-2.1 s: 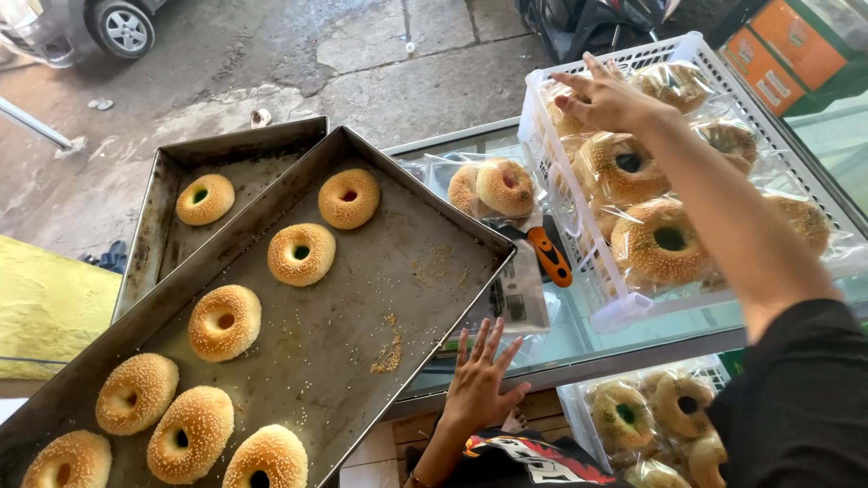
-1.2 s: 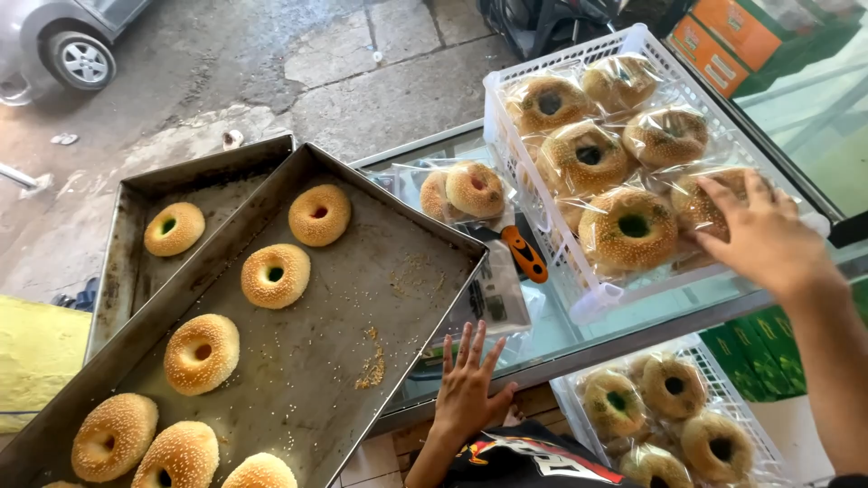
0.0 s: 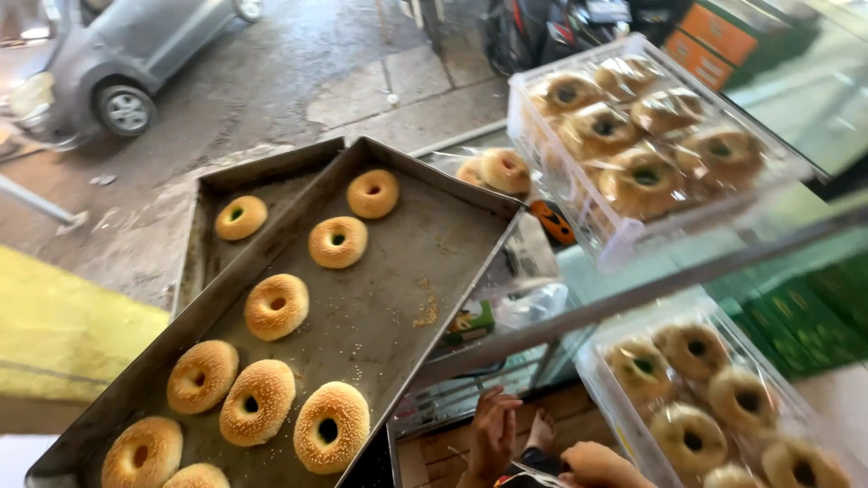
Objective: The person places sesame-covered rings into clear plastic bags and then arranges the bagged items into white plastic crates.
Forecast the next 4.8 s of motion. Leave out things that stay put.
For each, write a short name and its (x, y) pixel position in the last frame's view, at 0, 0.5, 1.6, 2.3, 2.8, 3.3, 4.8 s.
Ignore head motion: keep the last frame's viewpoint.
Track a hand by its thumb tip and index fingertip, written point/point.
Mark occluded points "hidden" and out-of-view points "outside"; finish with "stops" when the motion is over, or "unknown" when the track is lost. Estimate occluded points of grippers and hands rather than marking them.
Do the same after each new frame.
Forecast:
white plastic crate of bagged sesame rings with XL sticker: (712, 413) (712, 413) (701, 421) (716, 424) (734, 435) (788, 454) outside
left hand: (513, 408)/(519, 405) (558, 412)/(555, 411) (634, 402)/(629, 395) (643, 408)/(642, 405) (653, 409)/(650, 407) (688, 423)/(683, 415) (719, 345)/(754, 351)
right hand: (562, 478)/(570, 470) outside/(649, 481) outside outside outside outside unknown

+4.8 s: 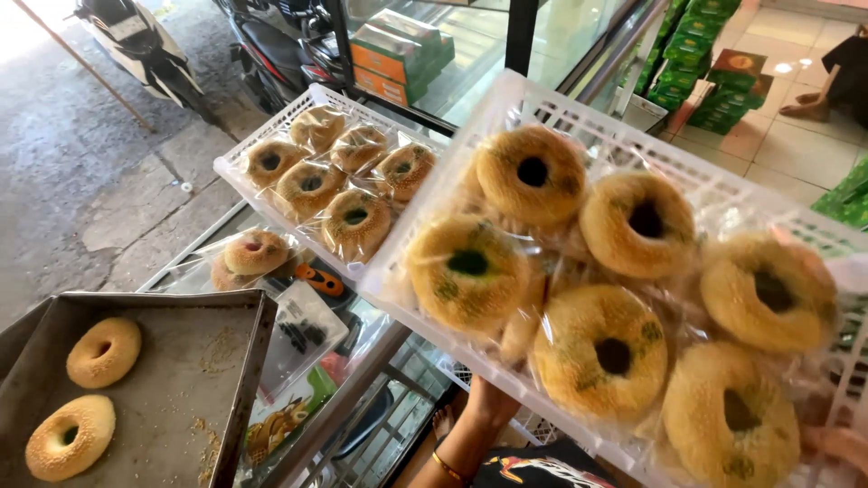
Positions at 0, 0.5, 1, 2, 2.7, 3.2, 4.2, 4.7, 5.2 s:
white plastic crate of bagged sesame rings with XL sticker: (624, 291) (485, 166) (387, 133) (332, 116) (338, 125) (335, 128) (327, 124) (349, 130) (355, 132)
left hand: (480, 345)/(506, 336) (330, 250)/(376, 210) (264, 210)/(307, 179) (242, 184)/(244, 188) (249, 186)/(245, 190) (262, 194)/(251, 200) (317, 192)/(244, 163) (263, 149)/(234, 150) (263, 158)/(231, 138)

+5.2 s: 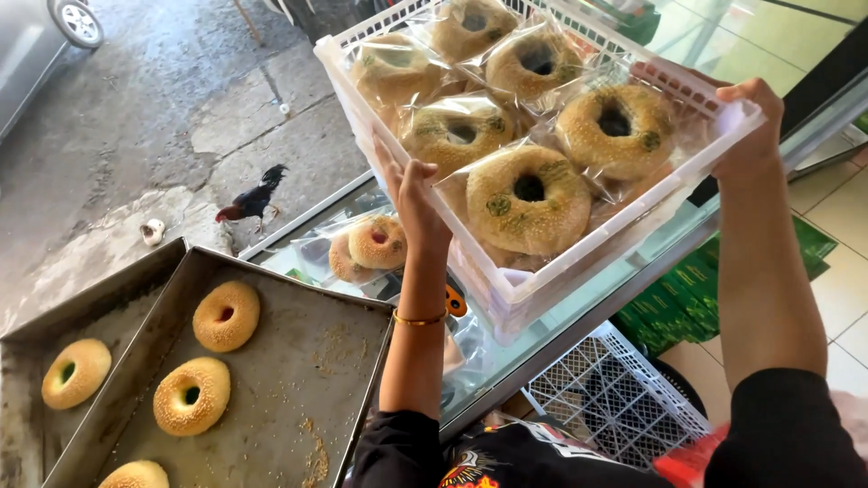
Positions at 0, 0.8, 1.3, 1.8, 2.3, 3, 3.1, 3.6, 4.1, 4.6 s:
white plastic crate of bagged sesame rings with XL sticker: (529, 142) (533, 151) (522, 147) (522, 147) (498, 160) (483, 176) stops
left hand: (423, 166)/(387, 128) (431, 175)/(382, 138) (445, 182)/(371, 121) (409, 183)/(392, 144) (409, 225)/(394, 208) (418, 232)/(405, 213) stops
right hand: (735, 92)/(688, 85) (736, 91)/(693, 89) (632, 122)/(630, 70) (556, 173)/(548, 116) (506, 305)/(551, 269) (522, 301)/(561, 270) (517, 306)/(559, 275) (529, 284)/(564, 261) (539, 286)/(573, 261) (536, 274)/(579, 249)

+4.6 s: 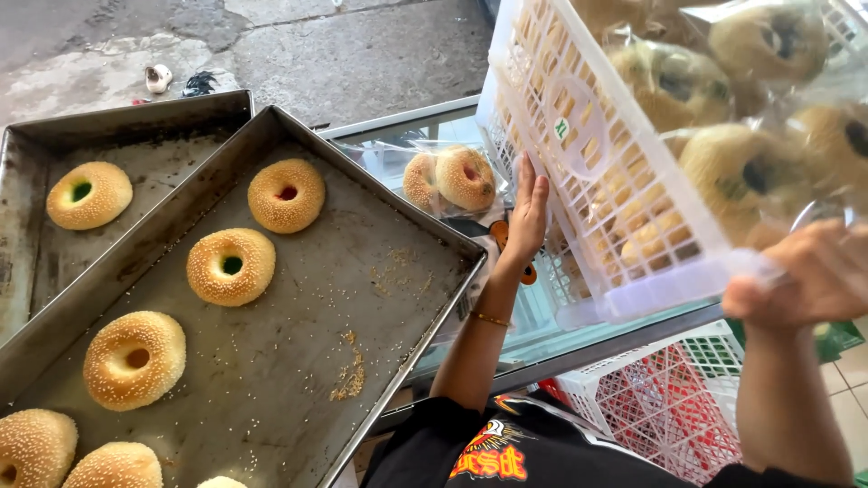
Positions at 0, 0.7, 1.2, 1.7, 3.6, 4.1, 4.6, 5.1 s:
white plastic crate of bagged sesame rings with XL sticker: (685, 142) (698, 96) hidden hidden hidden hidden hidden (729, 140)
left hand: (541, 179)/(526, 154) (573, 188)/(540, 151) (691, 292)/(679, 237) (657, 248)/(639, 221) (582, 221)/(556, 189) (581, 219)/(559, 186) (576, 221)/(552, 187) (582, 214)/(557, 186)
right hand: (741, 271)/(777, 259) outside/(859, 91) unknown

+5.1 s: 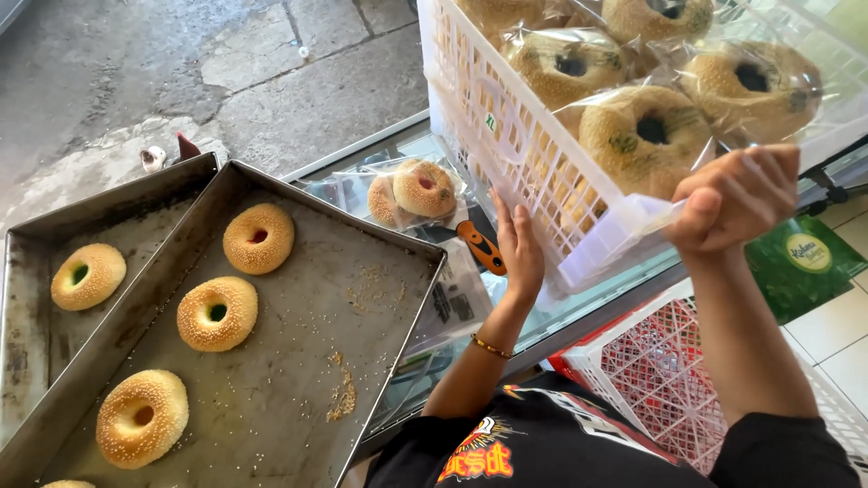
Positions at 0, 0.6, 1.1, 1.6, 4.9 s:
white plastic crate of bagged sesame rings with XL sticker: (617, 115) (605, 91) (617, 116) (613, 120) (687, 195)
white plastic crate of bagged sesame rings: (553, 264) (553, 264) (553, 264) (553, 264) (666, 405)
left hand: (519, 209)/(495, 187) (500, 216)/(493, 189) (502, 216)/(494, 190) (517, 209)/(495, 185) (535, 292)/(535, 312)
right hand: (707, 190)/(689, 204) (781, 26)/(744, 63) (699, 201)/(684, 228) outside/(849, 144) unknown

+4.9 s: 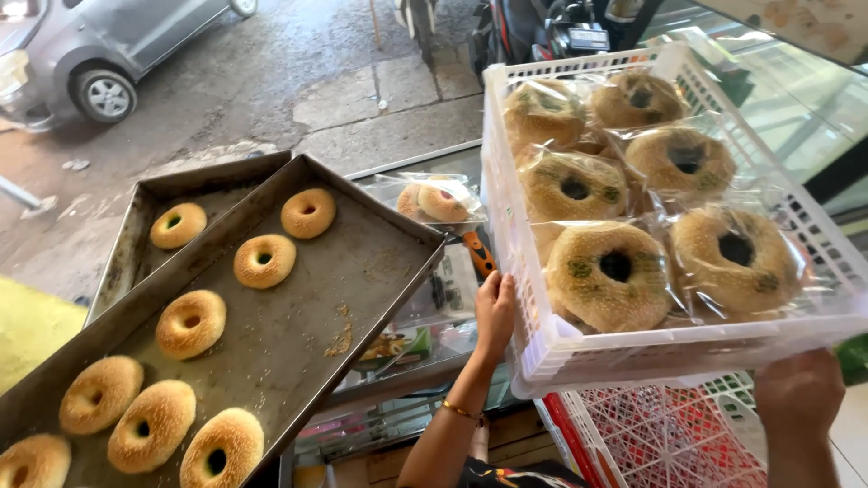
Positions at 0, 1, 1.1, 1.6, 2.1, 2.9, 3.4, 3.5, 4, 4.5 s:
white plastic crate of bagged sesame rings with XL sticker: (644, 217) (642, 187) (626, 168) stops
white plastic crate of bagged sesame rings: (597, 377) (580, 319) (555, 284) stops
left hand: (508, 277)/(507, 295) (541, 269)/(540, 281) (544, 278)/(538, 279) (525, 351)/(509, 323) (441, 415)/(437, 390) (385, 407)/(406, 401) (390, 404)/(413, 402) (388, 405)/(413, 403) (379, 408)/(406, 407) (365, 407)/(392, 405)

